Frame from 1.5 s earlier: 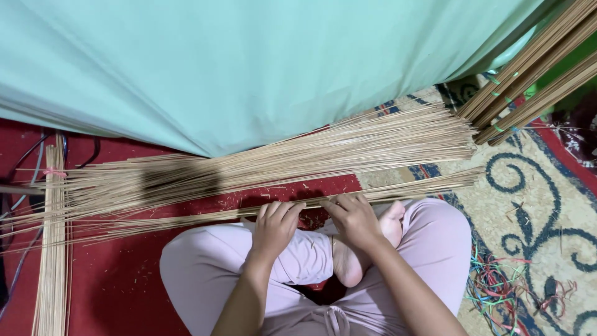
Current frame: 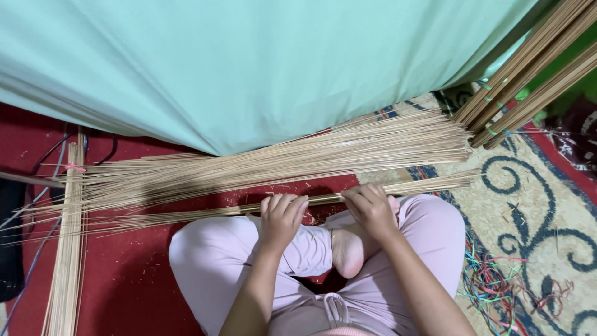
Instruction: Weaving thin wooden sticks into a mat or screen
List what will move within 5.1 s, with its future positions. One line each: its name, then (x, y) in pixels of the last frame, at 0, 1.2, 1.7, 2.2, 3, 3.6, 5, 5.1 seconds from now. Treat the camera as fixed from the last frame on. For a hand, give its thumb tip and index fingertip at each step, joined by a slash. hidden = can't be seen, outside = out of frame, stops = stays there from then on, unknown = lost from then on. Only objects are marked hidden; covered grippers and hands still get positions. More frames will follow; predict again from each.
thin wooden stick: (312, 199) (305, 241) (303, 251) (305, 253) (306, 249) (292, 238) (281, 238) (285, 236)
left hand: (306, 203)/(307, 198) (314, 239)/(313, 241) (309, 252)/(308, 260) (301, 256)/(310, 260) (301, 251)/(311, 253) (340, 238)/(338, 230) (323, 236)/(321, 235) (311, 236)/(311, 236)
right hand: (342, 196)/(341, 195) (365, 235)/(365, 234) (367, 244)/(368, 244) (367, 247)/(371, 246) (366, 246)/(368, 244) (340, 239)/(345, 229) (370, 235)/(373, 229) (380, 232)/(379, 227)

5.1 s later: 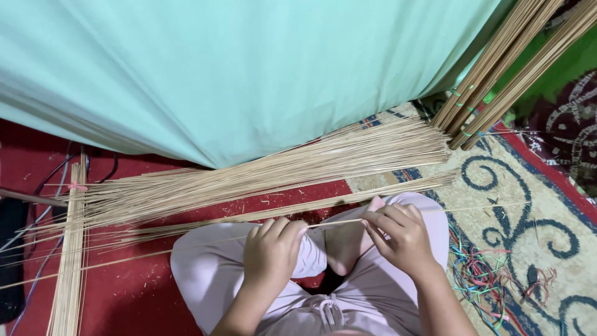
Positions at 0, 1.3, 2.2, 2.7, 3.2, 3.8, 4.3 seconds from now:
thin wooden stick: (280, 231) (279, 242) (282, 244) (272, 243) (303, 212) (302, 228) (294, 227)
left hand: (304, 230)/(304, 230) (333, 236)/(334, 233) (312, 240)/(315, 241) (325, 233)/(315, 233) (243, 226)/(246, 228) (311, 229)/(311, 223) (282, 230)/(284, 224)
right hand: (365, 222)/(364, 218) (343, 237)/(339, 229) (334, 237)/(329, 231) (327, 235)/(324, 228) (378, 211)/(379, 205) (347, 225)/(345, 223) (357, 222)/(354, 219)

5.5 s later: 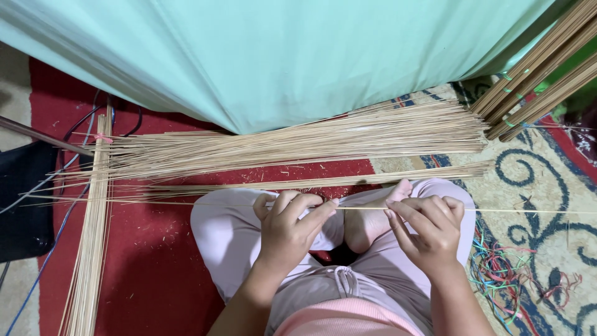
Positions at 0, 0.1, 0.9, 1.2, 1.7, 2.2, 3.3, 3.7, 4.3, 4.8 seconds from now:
thin wooden stick: (326, 207) (326, 207) (332, 203) (338, 188) (342, 186) (315, 190) (276, 196) (278, 195) (289, 203) (276, 206)
left hand: (328, 209)/(335, 205) (328, 210)/(333, 207) (307, 203)/(307, 199) (250, 199)/(253, 195) (246, 194)/(252, 197) (286, 196)/(286, 189) (308, 198)/(303, 196) (309, 196)/(304, 193) (310, 204)/(309, 207) (327, 204)/(323, 201)
right hand: (390, 207)/(387, 206) (390, 207)/(388, 209) (389, 206)/(381, 200) (436, 196)/(433, 192) (447, 193)/(445, 193) (400, 195)/(396, 189) (392, 198)/(391, 194) (399, 197)/(399, 194) (380, 201)/(382, 197) (390, 204)/(392, 201)

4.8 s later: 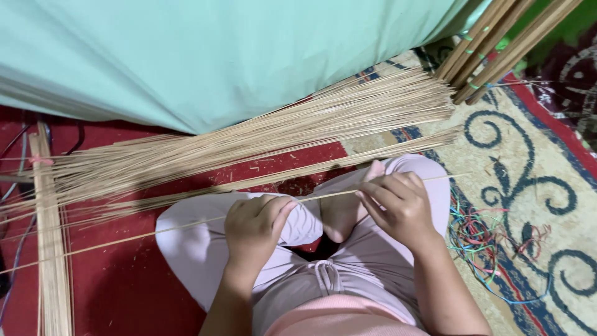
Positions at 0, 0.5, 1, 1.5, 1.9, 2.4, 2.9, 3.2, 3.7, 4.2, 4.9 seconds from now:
thin wooden stick: (238, 213) (248, 222) (247, 223) (244, 231) (248, 231) (246, 231) (246, 227) (245, 229) (246, 232) (244, 226) (242, 223)
left hand: (294, 201)/(289, 199) (290, 206)/(284, 214) (297, 213)/(294, 211) (279, 219)/(279, 230) (272, 218)/(276, 230) (275, 211)/(277, 223) (290, 209)/(284, 220) (287, 213)/(279, 221) (287, 214)/(280, 219) (288, 212)/(280, 212) (287, 205)/(276, 215)
right hand: (359, 192)/(361, 189) (365, 195)/(363, 195) (361, 200)/(363, 196) (356, 206)/(358, 201) (352, 208)/(356, 204) (358, 207)/(357, 200) (355, 205)/(356, 199) (351, 207)/(353, 204) (349, 201)/(350, 198) (346, 201)/(348, 200) (356, 198)/(356, 195)

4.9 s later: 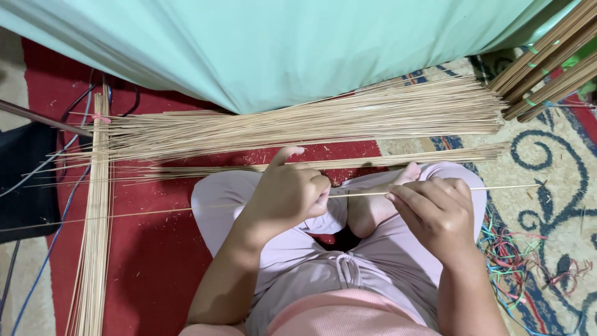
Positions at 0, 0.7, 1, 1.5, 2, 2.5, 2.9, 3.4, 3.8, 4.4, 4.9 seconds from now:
thin wooden stick: (280, 200) (285, 197) (285, 195) (284, 197) (286, 197) (281, 194) (278, 195) (281, 193) (276, 193) (282, 187) (281, 190)
left hand: (324, 190)/(312, 198) (333, 200)/(329, 192) (337, 194)/(334, 193) (334, 191)/(334, 189) (341, 188)/(340, 188) (340, 196)/(332, 187) (321, 187)/(322, 193) (319, 188)/(317, 194) (318, 183)/(314, 186) (321, 190)/(319, 193) (319, 191)/(319, 191)

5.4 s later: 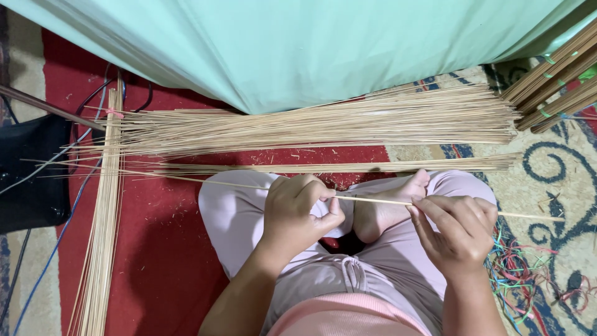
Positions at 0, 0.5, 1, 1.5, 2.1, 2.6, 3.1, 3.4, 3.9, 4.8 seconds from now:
left hand: (330, 197)/(329, 195) (333, 198)/(328, 197) (325, 198)/(330, 195) (338, 191)/(341, 192) (348, 199)/(338, 189) (324, 184)/(332, 191) (337, 195)/(327, 194) (321, 196)/(328, 197) (322, 197)/(329, 199) (328, 196)/(331, 190)

